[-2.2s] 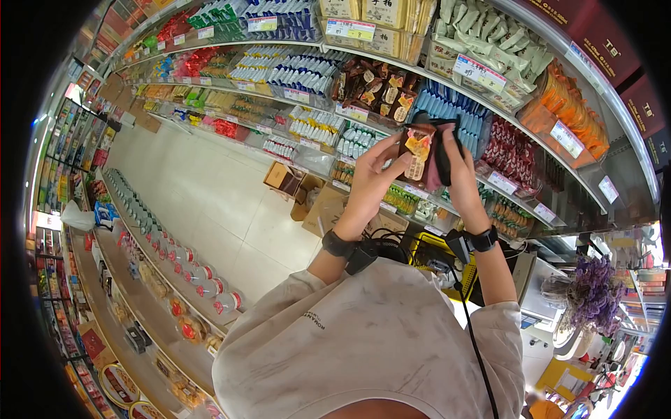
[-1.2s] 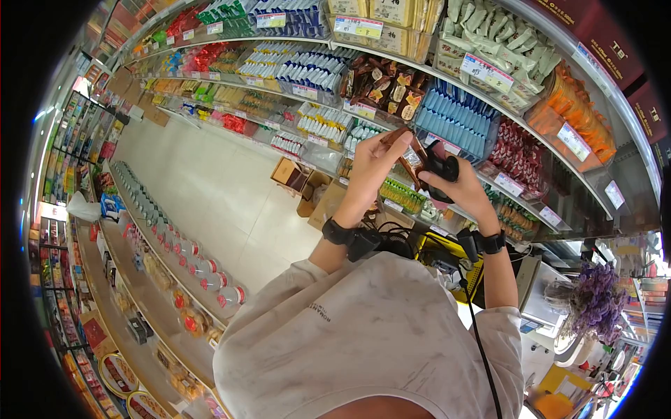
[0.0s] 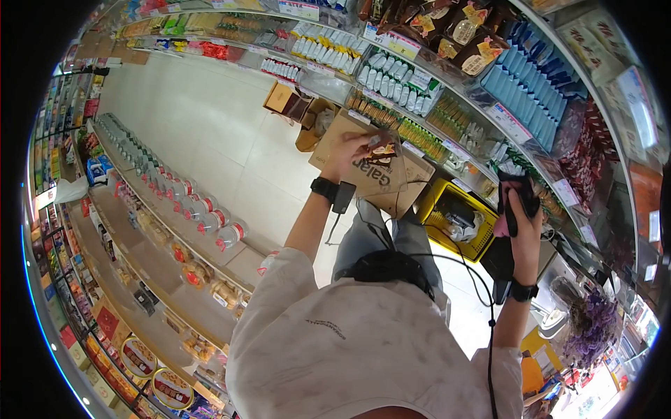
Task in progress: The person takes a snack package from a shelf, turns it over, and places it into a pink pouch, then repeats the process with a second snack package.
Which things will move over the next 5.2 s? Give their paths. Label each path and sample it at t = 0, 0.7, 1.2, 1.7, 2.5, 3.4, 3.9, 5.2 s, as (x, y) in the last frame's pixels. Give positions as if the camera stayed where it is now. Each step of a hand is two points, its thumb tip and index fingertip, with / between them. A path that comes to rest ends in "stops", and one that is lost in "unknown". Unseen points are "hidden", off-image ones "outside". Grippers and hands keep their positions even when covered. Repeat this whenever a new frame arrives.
brown snack package: hidden hidden hidden hidden (578, 242) (563, 258) (564, 253) (551, 292)
pink and black fabric pouch: (516, 204) (536, 240) (612, 225) (594, 193) (589, 260) (570, 197) (580, 263) (576, 298)
left hand: (367, 140)/(367, 138) (387, 140)/(389, 139) (402, 157)/(399, 146) (415, 180)/(408, 161) (558, 287)/(574, 233) (553, 282)/(573, 229) (554, 273)/(579, 220) (532, 310)/(569, 271)
right hand: (514, 197)/(513, 185) (535, 236)/(534, 228) (611, 218)/(614, 221) (589, 200)/(595, 198) (582, 265)/(589, 235) (569, 198)/(578, 172) (614, 271)/(599, 213) (618, 295)/(612, 281)

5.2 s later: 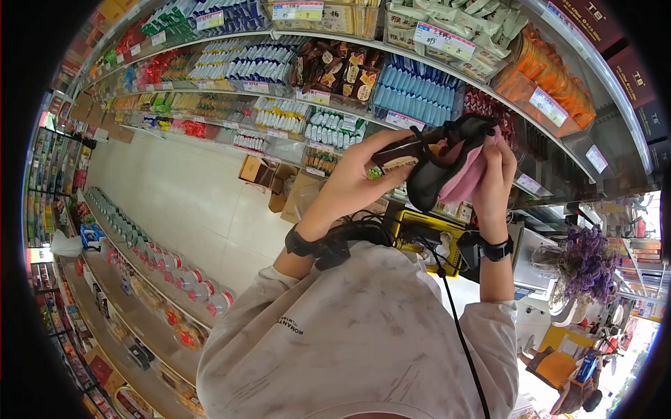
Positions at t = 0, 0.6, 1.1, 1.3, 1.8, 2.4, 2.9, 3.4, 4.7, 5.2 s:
brown snack package: (409, 155) (411, 163) (404, 177) (402, 180) (408, 185) (410, 186) (405, 183) (407, 187) (413, 187) (426, 181)
pink and black fabric pouch: (453, 162) (447, 171) (445, 181) (451, 192) (448, 208) (448, 211) (448, 208) (438, 219) (445, 221) (444, 216)
left hand: (406, 174)/(410, 137) (414, 179)/(415, 136) (421, 199)/(424, 138) (417, 197)/(426, 145) (416, 196)/(436, 151) (415, 199)/(425, 162) (418, 196)/(416, 161) (408, 199)/(424, 164) (418, 209)/(429, 169) (422, 188)/(407, 177)
right hand: (488, 137)/(475, 135) (445, 166)/(450, 147) (460, 168)/(459, 144) (469, 179)/(464, 150) (436, 196)/(440, 174) (437, 196)/(439, 182) (449, 186)/(447, 172) (429, 204)/(432, 194) (439, 209)/(445, 200) (445, 199)/(450, 191)

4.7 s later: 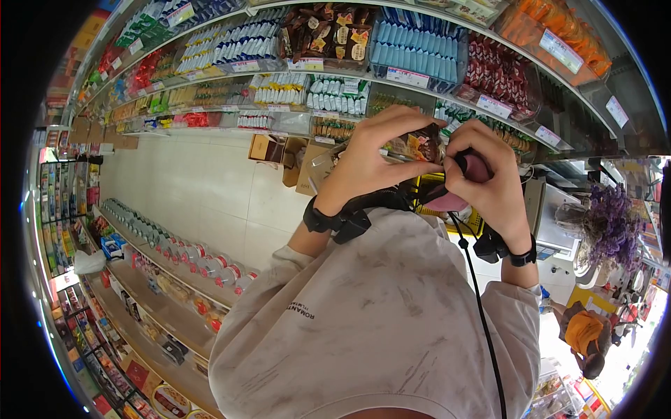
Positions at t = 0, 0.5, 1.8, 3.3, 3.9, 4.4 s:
brown snack package: (418, 145) (431, 136) (421, 146) (442, 149) (450, 152) (450, 139)
pink and black fabric pouch: (458, 181) (457, 175) (449, 168) (453, 176) (455, 180) (476, 168)
left hand: (427, 168)/(433, 122) (428, 144)/(408, 133) (432, 151)/(421, 145) (437, 148)/(430, 153) (441, 160)/(435, 153) (438, 159)/(443, 105)
right hand: (451, 168)/(456, 156) (456, 156)/(461, 146) (439, 141)/(448, 137) (457, 139)/(457, 135) (467, 148)/(468, 144) (492, 137)/(491, 132)

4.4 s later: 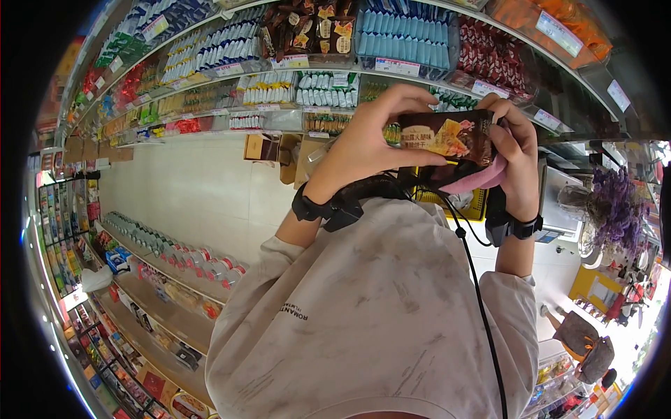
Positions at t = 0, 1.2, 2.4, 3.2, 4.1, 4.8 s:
brown snack package: (445, 137) (466, 121) (428, 115) (432, 113) (452, 133) (462, 145)
pink and black fabric pouch: (474, 168) (481, 176) (492, 180) (473, 167) (486, 176) (485, 185)
left hand: (433, 160)/(435, 100) (468, 155)/(470, 97) (424, 88)/(434, 106) (423, 88)/(437, 95) (449, 148)/(457, 105) (461, 161)/(476, 123)
right hand: (491, 133)/(490, 127) (475, 150)/(471, 124) (491, 158)/(488, 151) (468, 147)/(471, 138) (489, 134)/(487, 147) (484, 141)/(478, 142)

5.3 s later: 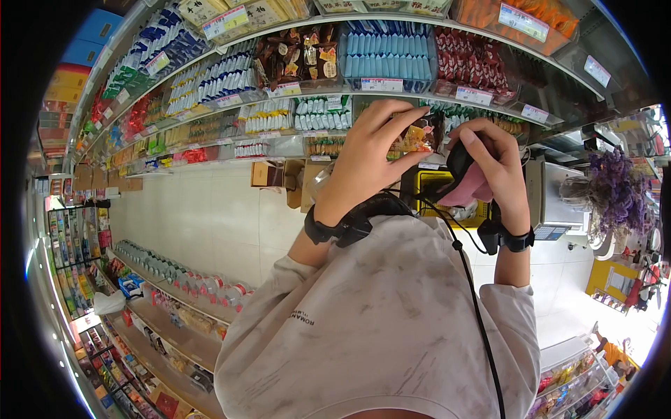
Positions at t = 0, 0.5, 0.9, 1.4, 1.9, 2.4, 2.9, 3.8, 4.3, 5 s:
brown snack package: (416, 136) (421, 143) (439, 146) (449, 165) (446, 169) (449, 177) (451, 177) (447, 180) (441, 156) (403, 118)
pink and black fabric pouch: (465, 174) (464, 180) (464, 181) (460, 201) (458, 200) (457, 209) (459, 211) (456, 208) (459, 193) (418, 105)
left hand: (423, 153)/(428, 112) (418, 158)/(434, 121) (427, 162)/(439, 126) (453, 194)/(460, 132) (443, 190)/(451, 143) (446, 200)/(452, 146) (447, 205)/(452, 148) (440, 204)/(456, 151) (434, 180)/(439, 125) (423, 140)/(390, 96)
right hand: (462, 135)/(454, 135) (455, 147)/(455, 141) (460, 147)/(457, 140) (470, 163)/(464, 146) (469, 168)/(467, 152) (473, 177)/(469, 161) (475, 179)/(470, 161) (473, 180)/(473, 165) (481, 137)/(471, 127) (428, 107)/(424, 78)

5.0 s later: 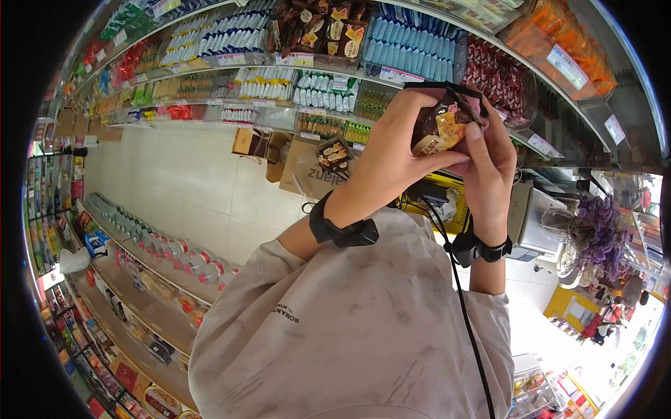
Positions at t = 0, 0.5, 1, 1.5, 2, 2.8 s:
brown snack package: (442, 129) (434, 124) (427, 130) (443, 150) (450, 162) (447, 146)
pink and black fabric pouch: (461, 120) (454, 145) (483, 167) (477, 188) (478, 203) (473, 172)
left hand: (456, 157)/(438, 102) (451, 154)/(430, 85) (438, 151)/(418, 105) (441, 168)/(446, 122) (448, 185)/(457, 133) (450, 164)/(449, 124)
right hand: (474, 127)/(473, 94) (457, 140)/(457, 108) (508, 148)/(497, 132) (480, 156)/(481, 145) (490, 166)/(489, 157) (489, 157)/(491, 116)

